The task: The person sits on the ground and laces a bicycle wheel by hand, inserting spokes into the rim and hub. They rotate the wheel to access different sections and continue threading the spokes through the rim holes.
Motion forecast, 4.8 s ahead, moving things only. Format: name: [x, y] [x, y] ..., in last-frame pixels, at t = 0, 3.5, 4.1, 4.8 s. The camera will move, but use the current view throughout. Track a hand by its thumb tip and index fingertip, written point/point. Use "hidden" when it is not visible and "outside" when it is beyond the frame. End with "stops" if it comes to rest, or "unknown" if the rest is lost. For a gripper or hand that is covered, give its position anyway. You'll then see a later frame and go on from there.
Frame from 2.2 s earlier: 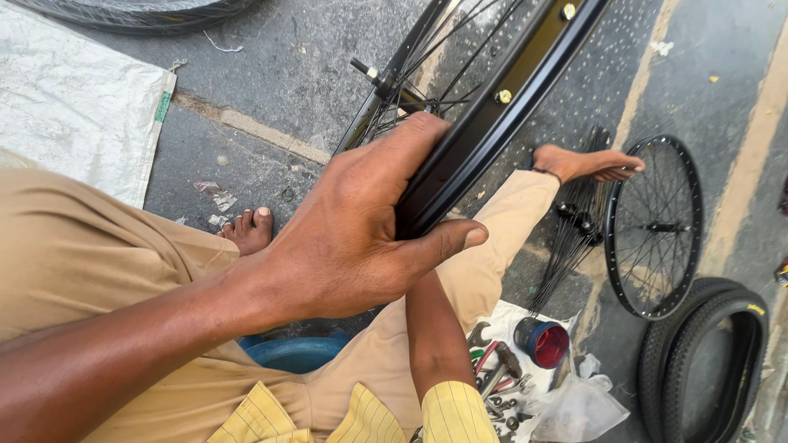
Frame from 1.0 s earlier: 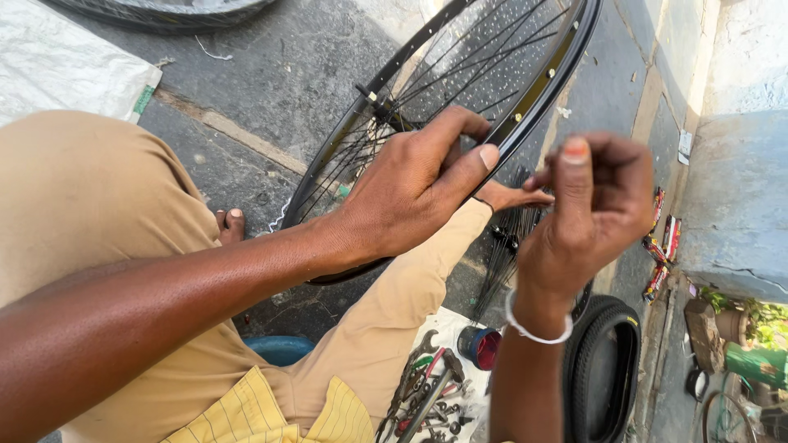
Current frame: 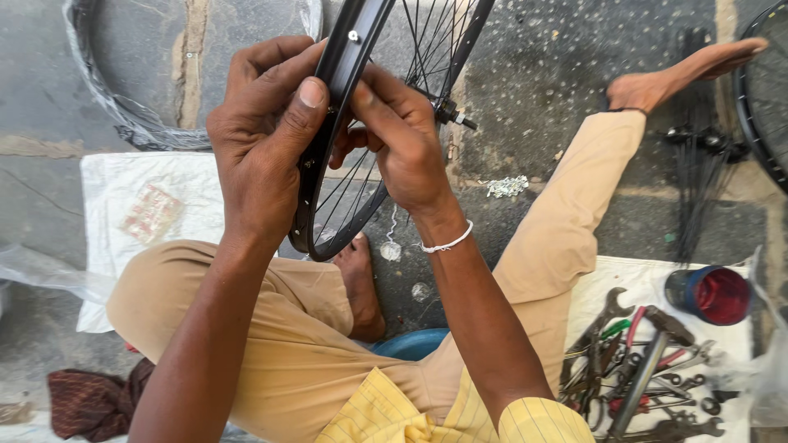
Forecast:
black spoked bicycle wheel: [400, 92] [373, 87] [378, 90] [428, 40]
left hand: [314, 99]/[322, 58] [234, 148]/[231, 130] [235, 150]/[239, 131] [409, 101]/[382, 81]
right hand: [362, 94]/[331, 92] outside unknown

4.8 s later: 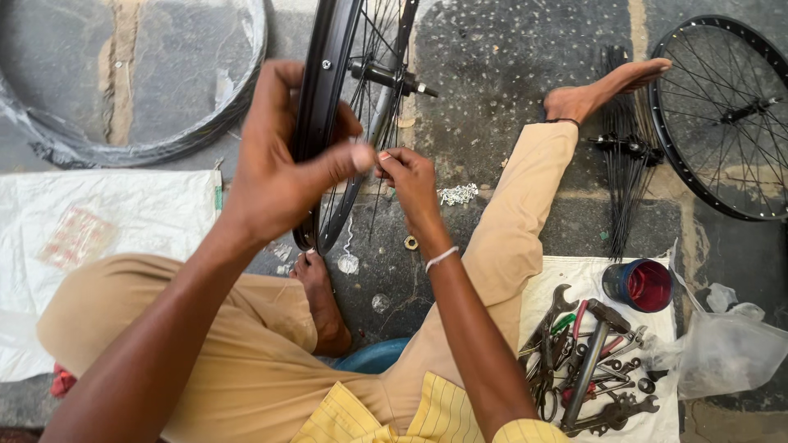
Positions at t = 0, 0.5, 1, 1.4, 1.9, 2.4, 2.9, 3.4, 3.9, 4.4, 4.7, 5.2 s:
black spoked bicycle wheel: [367, 74] [386, 58] [386, 50] [386, 68] [351, 87] [342, 94] [330, 102] [330, 99] [320, 117] [316, 130] [311, 134] [314, 126]
small silver spoke nipple: hidden hidden hidden hidden hidden hidden hidden hidden hidden [452, 66] [370, 137] hidden
left hand: [351, 135]/[324, 111] [389, 160]/[356, 105] [393, 150]/[356, 100] [411, 154]/[373, 97] [401, 167]/[365, 125] [417, 174]/[383, 148] [422, 171]/[387, 162] [423, 162]/[392, 146] [421, 165]/[378, 142] [422, 175]/[378, 158] [417, 172]/[378, 146] [378, 122]/[363, 133]
right hand: [381, 157]/[374, 160] [370, 117]/[402, 99] [385, 110]/[384, 128] [417, 113]/[419, 91] [429, 189]/[434, 192] [424, 195]/[430, 196] [423, 201]/[429, 201] [421, 204]/[426, 203] [417, 204]/[421, 203] [470, 66]/[459, 55] [370, 140]/[361, 86] [449, 74]/[456, 64]

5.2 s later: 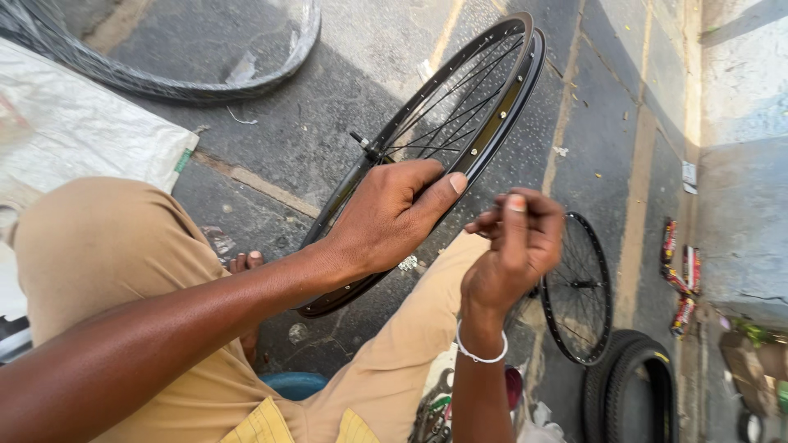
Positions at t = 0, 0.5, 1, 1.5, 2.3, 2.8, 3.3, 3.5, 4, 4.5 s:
black spoked bicycle wheel: [404, 170] [416, 167] [428, 188] [429, 190] [435, 155] [419, 164] [435, 155] [446, 149] [419, 163] [402, 167]
small silver spoke nipple: hidden hidden hidden hidden hidden hidden hidden hidden [495, 195] [461, 204]
left hand: [462, 194]/[433, 193] [391, 142]/[404, 116] [367, 132]/[377, 111] [375, 135]/[382, 112] [424, 186]/[404, 120] [438, 208]/[414, 166] [446, 227]/[427, 177] [460, 235]/[443, 191] [482, 240]/[448, 208] [479, 235]/[455, 203]
right hand: [522, 190]/[521, 185] [391, 156]/[366, 134] [364, 168]/[355, 147] [386, 166]/[353, 148] [379, 158]/[385, 145] [402, 252]/[402, 250] [388, 242]/[392, 244] [388, 232]/[394, 239] [510, 197]/[519, 183] [467, 204]/[474, 165]

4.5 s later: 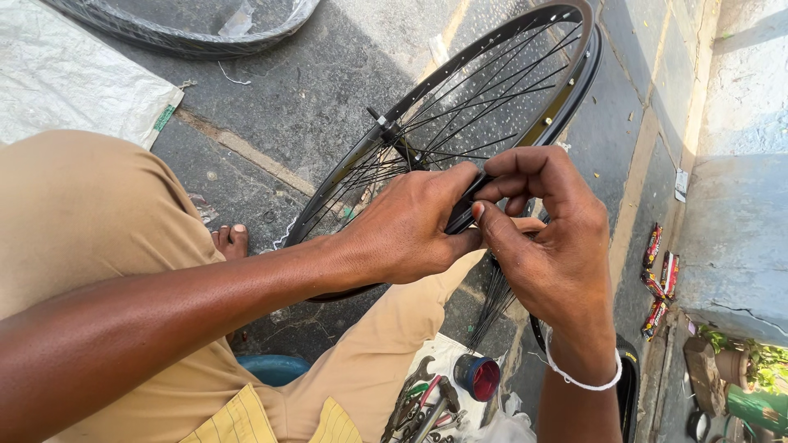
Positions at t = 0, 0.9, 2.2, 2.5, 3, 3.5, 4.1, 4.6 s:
black spoked bicycle wheel: [412, 154] [440, 142] [448, 164] [436, 144] [438, 157] [441, 164] [451, 173] [448, 166]
left hand: [487, 237]/[465, 198] [409, 134]/[418, 105] [386, 116]/[391, 90] [365, 122]/[333, 151] [423, 186]/[419, 110] [421, 199]/[422, 134] [434, 230]/[430, 165] [433, 230]/[426, 164]
right hand: [481, 202]/[495, 160] [401, 154]/[381, 120] [379, 133]/[364, 111] [416, 161]/[431, 153] [366, 184]/[366, 186] [369, 197]/[361, 198] [376, 162]/[382, 154] [365, 166]/[363, 174]

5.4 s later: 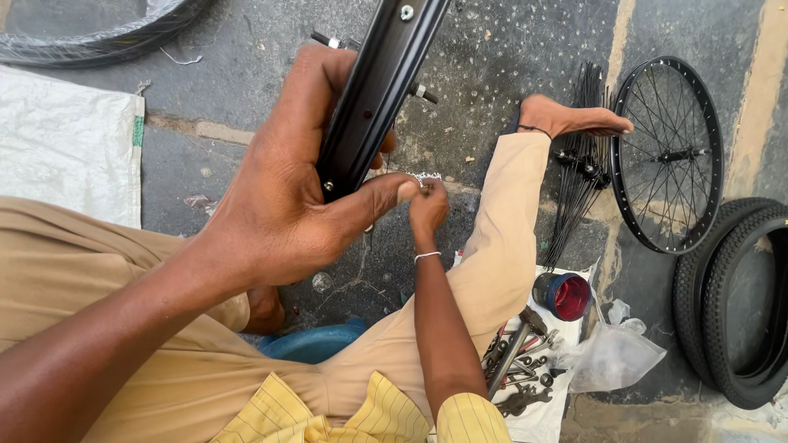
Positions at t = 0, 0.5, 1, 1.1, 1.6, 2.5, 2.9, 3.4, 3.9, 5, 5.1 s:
black spoked bicycle wheel: [373, 76] [356, 62] [340, 86] [336, 90] [321, 102] [352, 76] [387, 88] [397, 92] [389, 51] [325, 69] [324, 62]
small silver spoke nipple: hidden hidden hidden [534, 92] [383, 136] hidden hidden hidden hidden hidden hidden
left hand: [413, 191]/[378, 90] [396, 189]/[362, 116] [419, 194]/[381, 137] [421, 198]/[382, 134] [429, 201]/[388, 139] [233, 72]/[251, 7] [226, 66]/[246, 14] [224, 70]/[245, 17] [348, 128]/[285, 20] [384, 189]/[325, 134] [379, 190]/[327, 135]
right hand: [416, 184]/[423, 178] [402, 182]/[407, 185] [508, 107]/[505, 99] [554, 110]/[557, 93] [403, 142]/[379, 51] [270, 147]/[258, 66] [280, 93]/[234, 81] [281, 135]/[258, 75] [342, 100]/[336, 64] [398, 169]/[405, 174] [399, 168]/[403, 172]

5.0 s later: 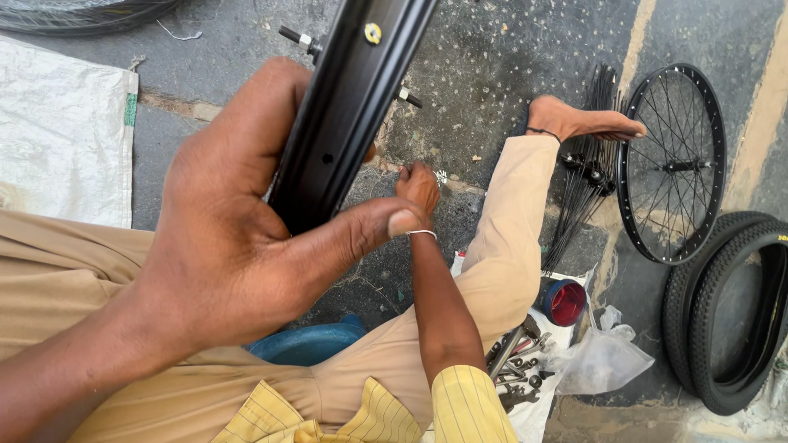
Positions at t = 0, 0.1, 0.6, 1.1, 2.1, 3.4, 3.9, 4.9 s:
black spoked bicycle wheel: [351, 76] [351, 68] [338, 79] [319, 124] [348, 82] [384, 112] [384, 115] [380, 86]
small silver spoke nipple: hidden hidden [449, 97] [402, 196] hidden hidden hidden hidden
left hand: [409, 217]/[346, 149] [403, 218]/[348, 152] [417, 216]/[378, 145] [451, 230]/[416, 172] [297, 136]/[314, 36] [192, 77]/[208, 12] [198, 86]/outside [387, 188]/[341, 92]
right hand: [401, 165]/[408, 170] [403, 164]/[406, 168] [460, 98]/[449, 104] [426, 192]/[422, 182] [352, 139]/[323, 80] [241, 125]/[251, 59] [239, 91]/[204, 72] [339, 96]/[347, 107]

